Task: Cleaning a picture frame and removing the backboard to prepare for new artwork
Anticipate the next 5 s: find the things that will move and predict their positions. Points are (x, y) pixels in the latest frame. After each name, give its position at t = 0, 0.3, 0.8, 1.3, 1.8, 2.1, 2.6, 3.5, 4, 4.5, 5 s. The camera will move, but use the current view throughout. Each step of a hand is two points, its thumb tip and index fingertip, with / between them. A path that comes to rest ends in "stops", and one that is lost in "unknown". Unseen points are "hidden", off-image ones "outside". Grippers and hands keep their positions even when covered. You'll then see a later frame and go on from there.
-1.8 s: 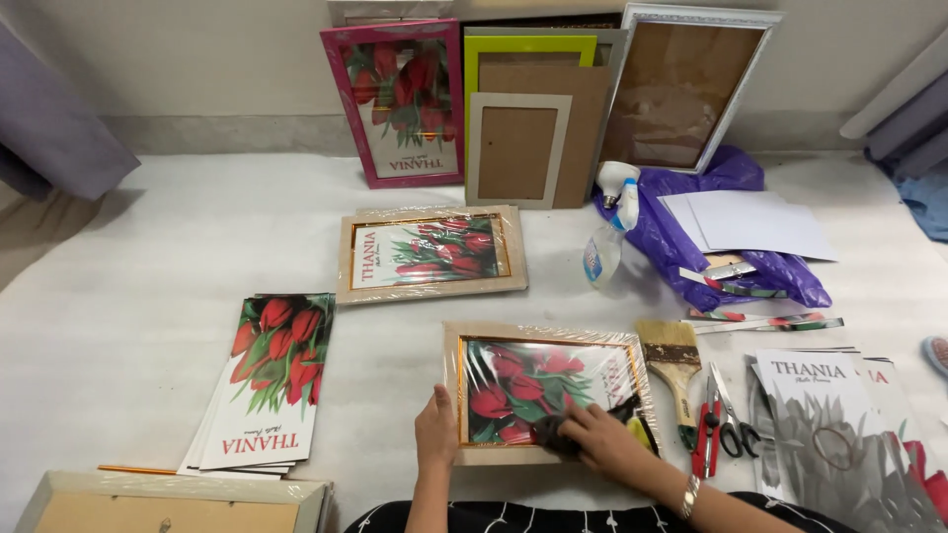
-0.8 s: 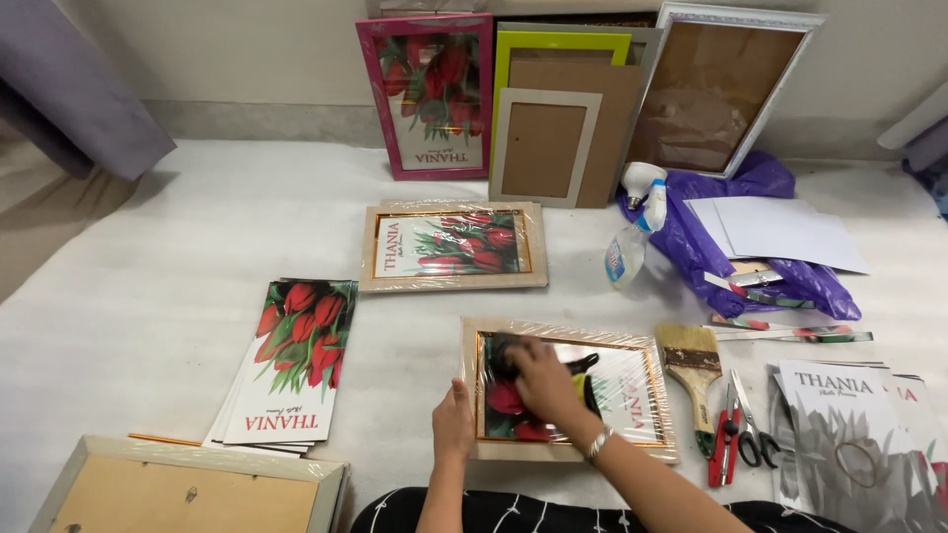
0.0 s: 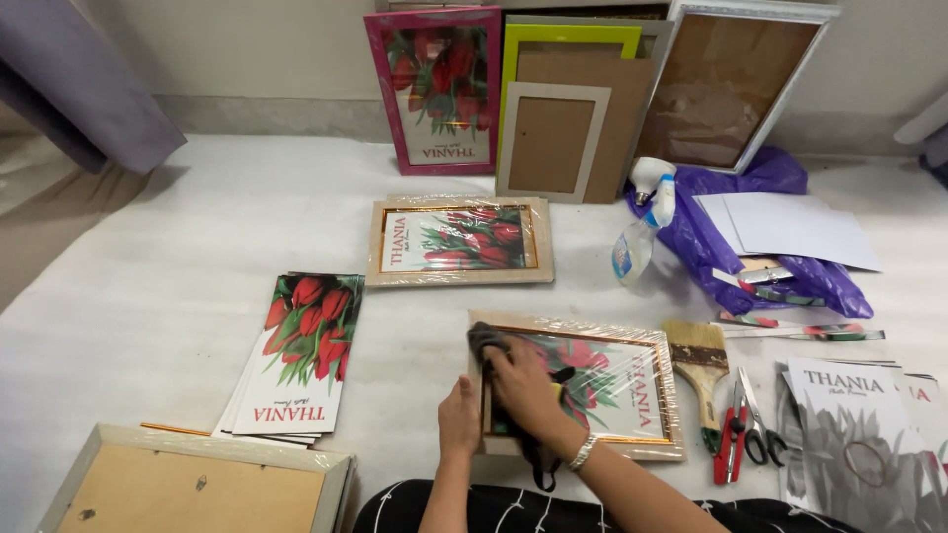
black and yellow cleaning cloth: (524, 397) (638, 408) (512, 409) (619, 433) (585, 440) (637, 445) (596, 438) (623, 443) (530, 431) (632, 427) (511, 409)
right hand: (492, 369)/(488, 348) (640, 376)/(645, 354) (484, 398)/(483, 371) (616, 411)/(621, 385) (578, 434)/(565, 405) (613, 429)/(610, 406) (579, 442)/(560, 424) (603, 428)/(593, 408) (502, 438)/(497, 408) (633, 390)/(640, 366) (487, 380)/(485, 352)

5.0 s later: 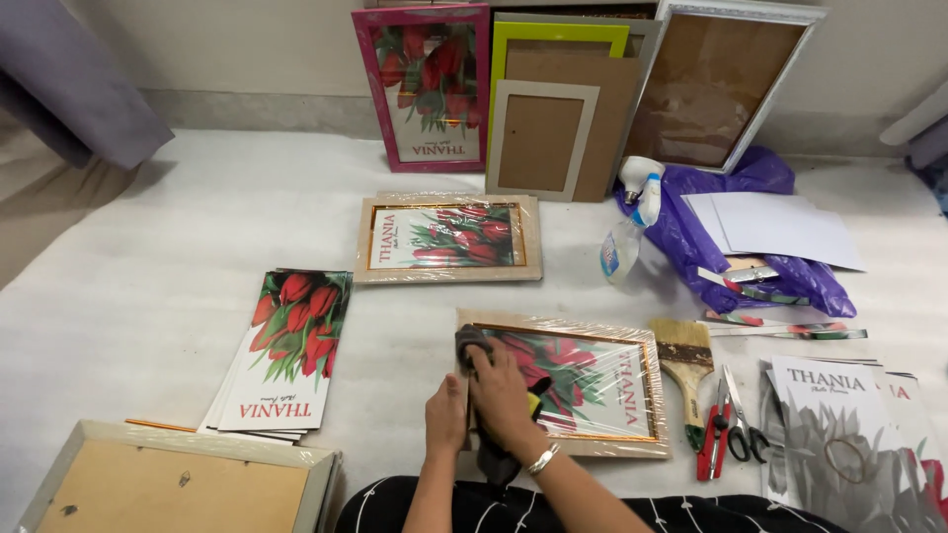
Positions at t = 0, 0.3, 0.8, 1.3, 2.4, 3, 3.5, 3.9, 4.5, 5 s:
black and yellow cleaning cloth: (498, 403) (611, 409) (513, 357) (542, 342) (660, 445) (659, 400) (660, 447) (632, 451) (529, 440) (503, 453)
left hand: (452, 378)/(467, 395) (453, 377)/(471, 392) (468, 380)/(467, 404) (467, 375)/(470, 404) (461, 373)/(465, 405) (459, 376)/(464, 391) (454, 376)/(462, 383) (446, 372)/(462, 397) (415, 378)/(470, 393) (395, 389)/(466, 387)
right hand: (474, 374)/(472, 347) (608, 375)/(599, 351) (489, 350)/(475, 326) (519, 344)/(503, 318) (652, 409)/(650, 385) (643, 352)/(642, 334) (625, 453)/(604, 430) (605, 458)/(587, 438) (491, 456)/(474, 441) (462, 467)/(452, 447)

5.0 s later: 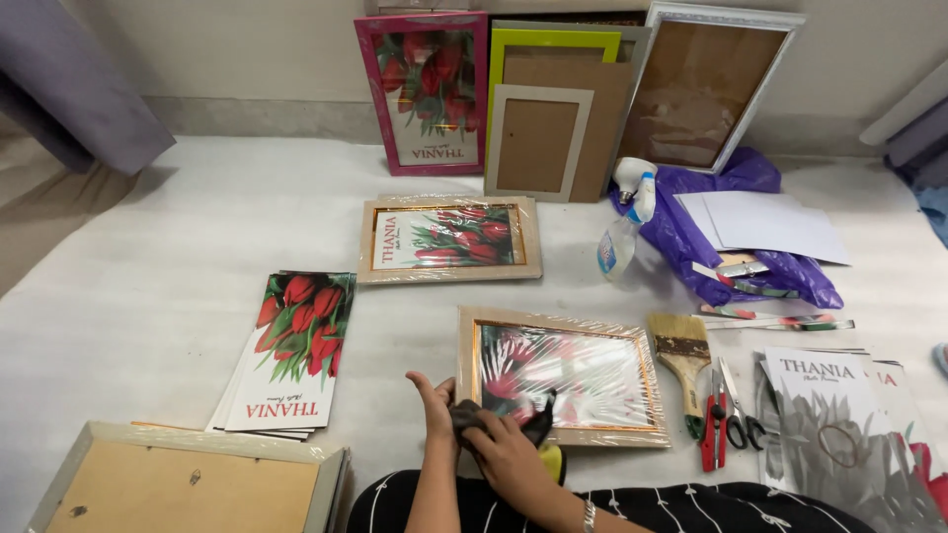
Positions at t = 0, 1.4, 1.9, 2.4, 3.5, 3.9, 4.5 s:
plastic-wrapped beige and gold picture frame with tulip print: (558, 378) (560, 373) (563, 369) (561, 370) (565, 377) (566, 383) (588, 373)
black and yellow cleaning cloth: (515, 438) (501, 379) (570, 396) (516, 396) (628, 392) (626, 406) (635, 391)
left hand: (407, 380)/(475, 379) (425, 371)/(470, 390) (432, 367)/(475, 382) (445, 364)/(453, 401) (452, 371)/(454, 377) (445, 365)/(445, 368) (534, 354)/(514, 343)
right hand: (476, 452)/(466, 433) (467, 346)/(461, 323) (565, 357)/(566, 336) (481, 361)/(489, 341) (676, 378)/(660, 374) (681, 397)/(669, 399) (700, 368)/(679, 378)

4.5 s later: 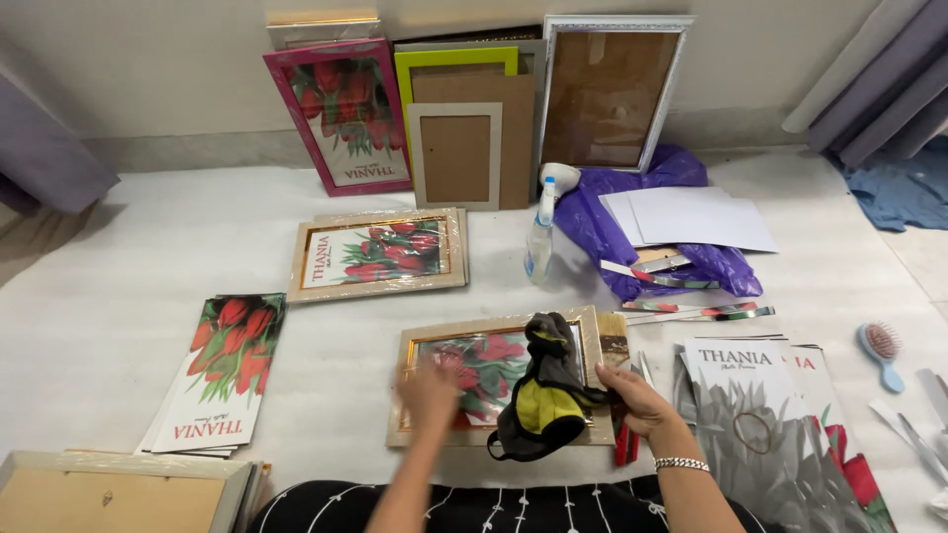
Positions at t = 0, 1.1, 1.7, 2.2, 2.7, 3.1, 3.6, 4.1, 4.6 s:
black and yellow cleaning cloth: (544, 394) (567, 417) (550, 397) (440, 446) (489, 442) (405, 435) (401, 412) (398, 440) (411, 378)
left hand: (449, 365)/(433, 356) (598, 394)/(589, 368) (580, 359)/(576, 335) (453, 443)/(467, 419) (498, 440)/(518, 418) (389, 420)/(380, 407) (400, 388)/(395, 367) (400, 429)/(386, 410) (428, 339)/(416, 326)
right hand: (601, 367)/(586, 378) (599, 364)/(584, 367) (596, 366)/(578, 368) (588, 364)/(571, 361) (590, 359)/(571, 365) (587, 359)/(569, 364) (582, 361)/(577, 366) (582, 357)/(575, 364) (578, 356)/(573, 359)

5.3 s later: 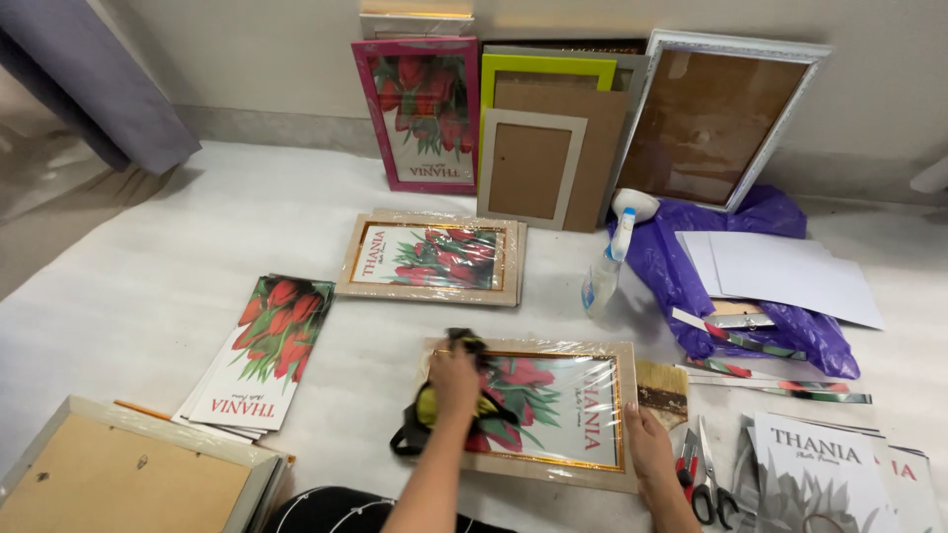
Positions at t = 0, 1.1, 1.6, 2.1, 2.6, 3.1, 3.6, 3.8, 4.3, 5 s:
black and yellow cleaning cloth: (450, 397) (524, 396) (482, 398) (508, 392) (481, 400) (574, 450) (584, 417) (560, 474) (505, 486) (443, 473)
left hand: (468, 357)/(459, 343) (549, 373)/(558, 355) (509, 371)/(502, 348) (532, 378)/(536, 346) (509, 368)/(506, 350) (611, 445)/(621, 415) (622, 398)/(625, 374) (604, 472)/(612, 446) (541, 478)/(541, 452) (415, 445)/(408, 428)
right hand: (632, 406)/(619, 411) (632, 411)/(625, 415) (630, 408)/(618, 411) (630, 409)/(624, 411) (643, 398)/(622, 413) (680, 409)/(624, 408) (677, 408)/(624, 404) (675, 405)/(604, 406) (645, 404)/(628, 409) (643, 404)/(630, 411)

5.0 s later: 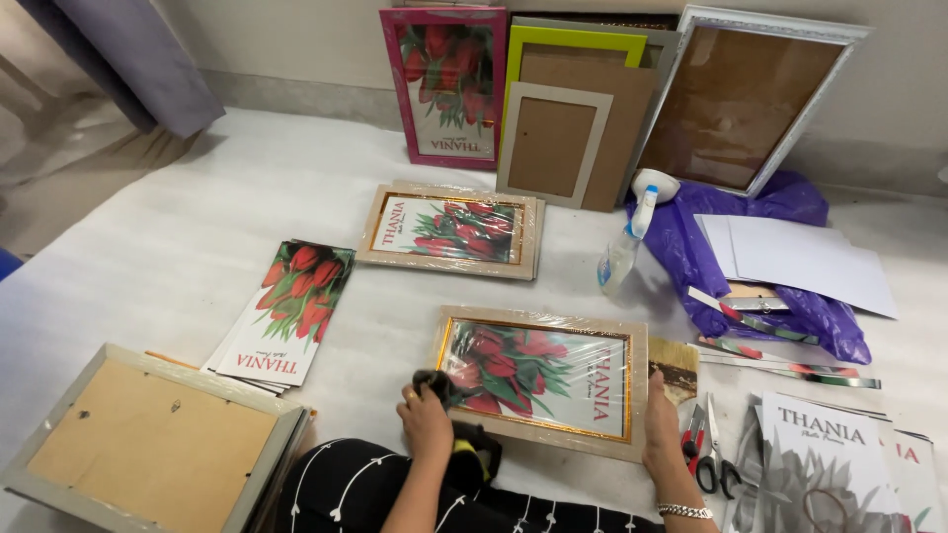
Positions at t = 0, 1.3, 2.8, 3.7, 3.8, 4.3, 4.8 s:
black and yellow cleaning cloth: (458, 434) (579, 392) (555, 434) (472, 436) (472, 439) (457, 391) (478, 373)
left hand: (432, 406)/(425, 390) (639, 373)/(623, 351) (582, 412)/(580, 401) (481, 413)/(469, 396) (460, 401)/(443, 384) (474, 363)/(465, 341) (491, 344)/(481, 324)

